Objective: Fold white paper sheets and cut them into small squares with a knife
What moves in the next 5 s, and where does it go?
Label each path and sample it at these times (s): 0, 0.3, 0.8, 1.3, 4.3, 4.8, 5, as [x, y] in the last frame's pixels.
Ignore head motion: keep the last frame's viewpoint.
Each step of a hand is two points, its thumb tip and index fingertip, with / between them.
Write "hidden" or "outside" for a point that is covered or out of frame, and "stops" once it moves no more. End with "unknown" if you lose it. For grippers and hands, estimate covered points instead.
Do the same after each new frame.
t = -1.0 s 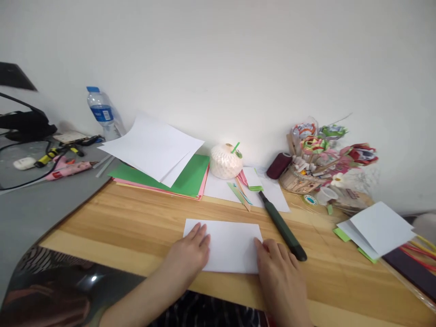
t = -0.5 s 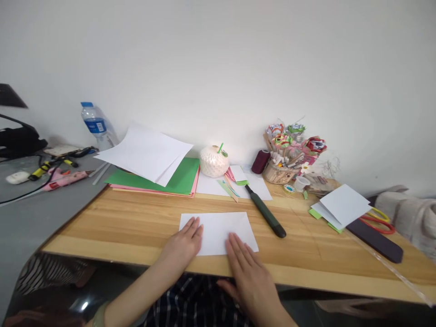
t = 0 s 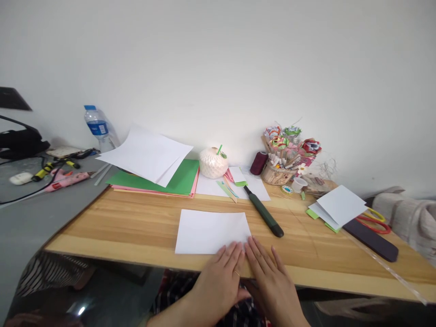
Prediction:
dark green utility knife: [264, 213] [264, 213] [264, 213] [264, 213] hidden hidden [251, 269]
folded white paper: [213, 233] [214, 233] [212, 250] [164, 217] [208, 216] stops
left hand: [250, 294]/[243, 252] [188, 268]/[194, 248] [163, 272]/[176, 264] [167, 248]/[175, 252] [221, 220]/[224, 203] stops
right hand: [250, 271]/[243, 246] [248, 270]/[244, 245] [253, 277]/[254, 256] [270, 243]/[265, 226] unknown

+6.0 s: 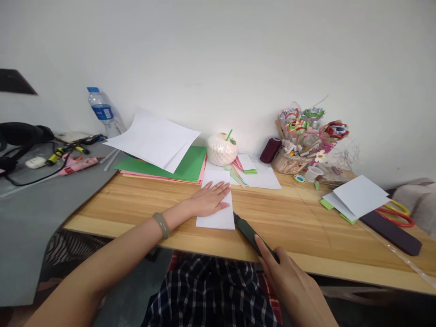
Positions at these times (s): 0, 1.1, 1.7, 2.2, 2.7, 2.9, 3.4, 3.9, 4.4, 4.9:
dark green utility knife: [256, 241] [257, 257] [257, 254] [254, 244] [252, 228] [249, 219] [247, 211] [282, 213] [298, 200] [298, 200]
folded white paper: [216, 202] [217, 225] [217, 226] [216, 226] [218, 228] [217, 227] [217, 226] [216, 226] [216, 214] [222, 204]
left hand: [230, 205]/[232, 189] [232, 216]/[233, 198] unknown
right hand: [267, 261]/[257, 237] [270, 282]/[260, 254] [273, 279]/[258, 251] [265, 267]/[255, 242] [258, 242]/[251, 223] [255, 235]/[249, 216] [251, 223]/[248, 207] [289, 226]/[285, 209] [250, 231]/[243, 212] [244, 237]/[235, 238]

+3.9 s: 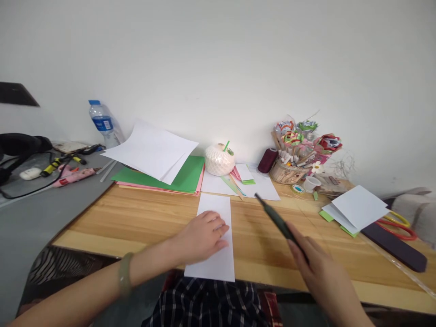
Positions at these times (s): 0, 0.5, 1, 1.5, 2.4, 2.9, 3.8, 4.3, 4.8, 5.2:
dark green utility knife: [281, 225] [296, 210] stops
folded white paper: [213, 240] [212, 228] [218, 217] [253, 224] [255, 216] [257, 239] [258, 240] [259, 237] [258, 240] [258, 223]
white paper strip: hidden hidden hidden [237, 262] [200, 190] [198, 197] stops
left hand: [228, 249]/[229, 229] [206, 260]/[214, 257] [208, 238]/[216, 233] [218, 264]/[228, 238] [187, 199]/[196, 204] [229, 241]/[246, 230] [234, 253]/[237, 256] [237, 224]/[239, 232] [239, 225]/[240, 222] [246, 206]/[236, 209]
right hand: [287, 240]/[283, 221] [248, 246]/[241, 225] [242, 253]/[232, 254] [281, 246]/[278, 252] [289, 257]/[288, 256] [273, 253]/[275, 265] [266, 224]/[267, 231] [266, 223]/[266, 226] [270, 220]/[273, 226] [271, 208]/[270, 216]

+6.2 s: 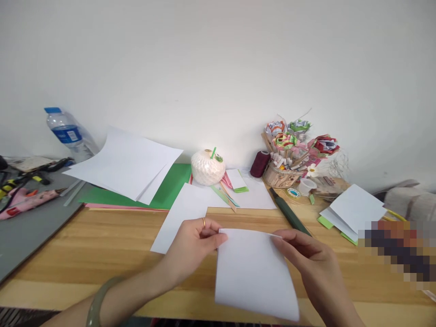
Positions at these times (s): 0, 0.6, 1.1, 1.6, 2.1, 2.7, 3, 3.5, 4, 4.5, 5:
folded white paper: [254, 272] [255, 269] [259, 275] [259, 274] [257, 275] [249, 265] [244, 261] [239, 260] [243, 261] [250, 266] [229, 258]
left hand: [227, 236]/[224, 235] [229, 234]/[228, 241] [234, 239]/[232, 240] [233, 240]/[232, 238] [230, 240]/[230, 239] [215, 250]/[219, 257] [215, 244]/[221, 240] [233, 246]/[235, 251] [227, 248]/[244, 242] [230, 256]/[244, 247] [228, 254]/[232, 248]
right hand: [273, 237]/[273, 242] [277, 240]/[275, 245] [280, 244]/[279, 247] [281, 244]/[279, 246] [279, 245]/[277, 246] [250, 230]/[247, 237] [247, 227]/[245, 233] [246, 244]/[240, 237] outside/[229, 269] outside/[257, 278] [253, 274]/[236, 254]

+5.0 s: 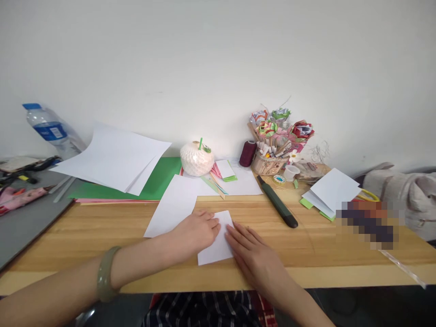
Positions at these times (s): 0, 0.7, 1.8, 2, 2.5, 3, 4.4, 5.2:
dark green utility knife: [278, 203] [278, 203] [274, 196] [281, 190] [265, 294] [261, 297] [254, 298] [248, 297]
folded white paper: [217, 239] [215, 238] [216, 233] [213, 236] [208, 241] stops
left hand: [216, 236]/[220, 231] [223, 245]/[228, 215] [236, 273]/[234, 233] [221, 267]/[221, 247] [217, 248]/[224, 239] [219, 248]/[228, 235] [218, 243]/[228, 232] [218, 244]/[228, 232]
right hand: [238, 251]/[223, 235] [241, 287]/[234, 252] [270, 198]/[276, 197] [280, 196]/[288, 190] [304, 318]/[264, 285] [302, 320]/[258, 286] outside/[255, 285] [271, 321]/[252, 281]

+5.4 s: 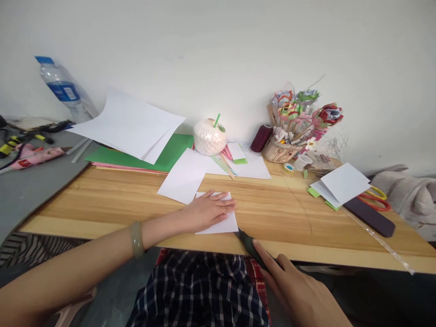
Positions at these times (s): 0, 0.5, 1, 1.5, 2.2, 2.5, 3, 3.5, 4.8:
dark green utility knife: [258, 255] [259, 248] [255, 237] [247, 210] [288, 183] stops
folded white paper: [216, 213] [216, 211] [216, 211] [216, 211] [227, 224] [223, 216] [227, 190] [240, 202] [231, 206]
white paper square: hidden hidden hidden hidden [227, 242] [227, 231] [206, 200] [194, 182] [195, 182]
left hand: [228, 215]/[237, 207] [228, 215]/[233, 200] [227, 215]/[229, 194] [226, 215]/[227, 192] [223, 251]/[234, 244] [224, 226]/[230, 225] [193, 200]/[209, 205] [206, 207]/[215, 196] [215, 204]/[215, 196]
right hand: [270, 269]/[257, 241] [267, 260]/[256, 234] [259, 246]/[252, 223] [251, 218]/[245, 200] [275, 185]/[273, 174] [243, 236]/[235, 204] [244, 194]/[229, 182] [249, 216]/[243, 217] [251, 204]/[252, 209]

